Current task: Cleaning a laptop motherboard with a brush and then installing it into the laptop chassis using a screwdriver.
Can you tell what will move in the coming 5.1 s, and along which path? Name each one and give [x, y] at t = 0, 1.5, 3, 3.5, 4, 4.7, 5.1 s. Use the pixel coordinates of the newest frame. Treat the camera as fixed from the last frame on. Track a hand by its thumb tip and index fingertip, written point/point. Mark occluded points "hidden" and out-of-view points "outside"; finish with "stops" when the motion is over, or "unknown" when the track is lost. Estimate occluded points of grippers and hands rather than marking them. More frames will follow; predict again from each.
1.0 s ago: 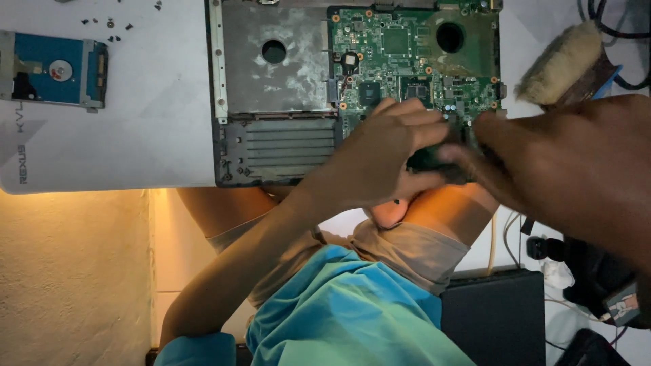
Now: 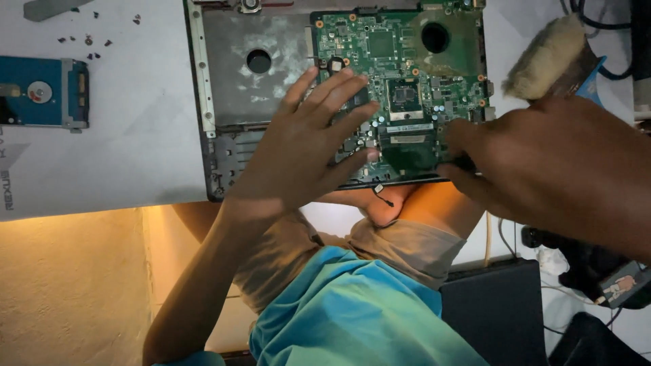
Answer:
blue and black screwdriver: [463, 162] outside hidden hidden outside outside outside
left hand: [375, 152]/[377, 104] [366, 161]/[366, 128] [368, 72]/[349, 9] [362, 69]/[351, 7] [351, 68]/outside [358, 89]/[358, 28] [370, 95]/[374, 33]
right hand: [468, 166]/[484, 154] outside unknown

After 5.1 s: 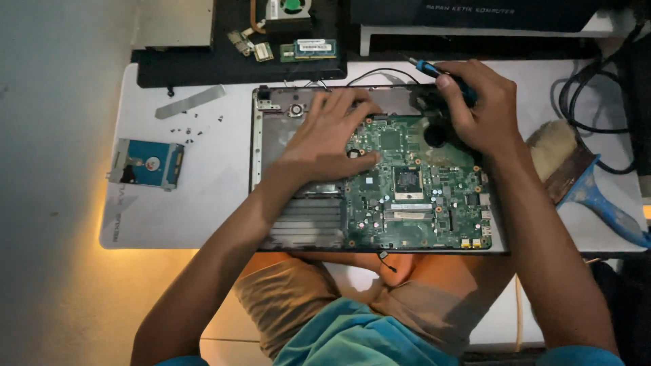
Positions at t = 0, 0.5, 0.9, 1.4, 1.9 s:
blue and black screwdriver: [444, 77] [435, 85] [440, 91] [431, 97] [442, 99]
left hand: [374, 159]/[378, 113] [376, 137]/[381, 112] [381, 125]/[375, 122] stops
right hand: [445, 81]/[439, 69] [440, 89]/[436, 74] [435, 97]/[436, 78] [427, 103]/[426, 86] [442, 104]/[441, 87]

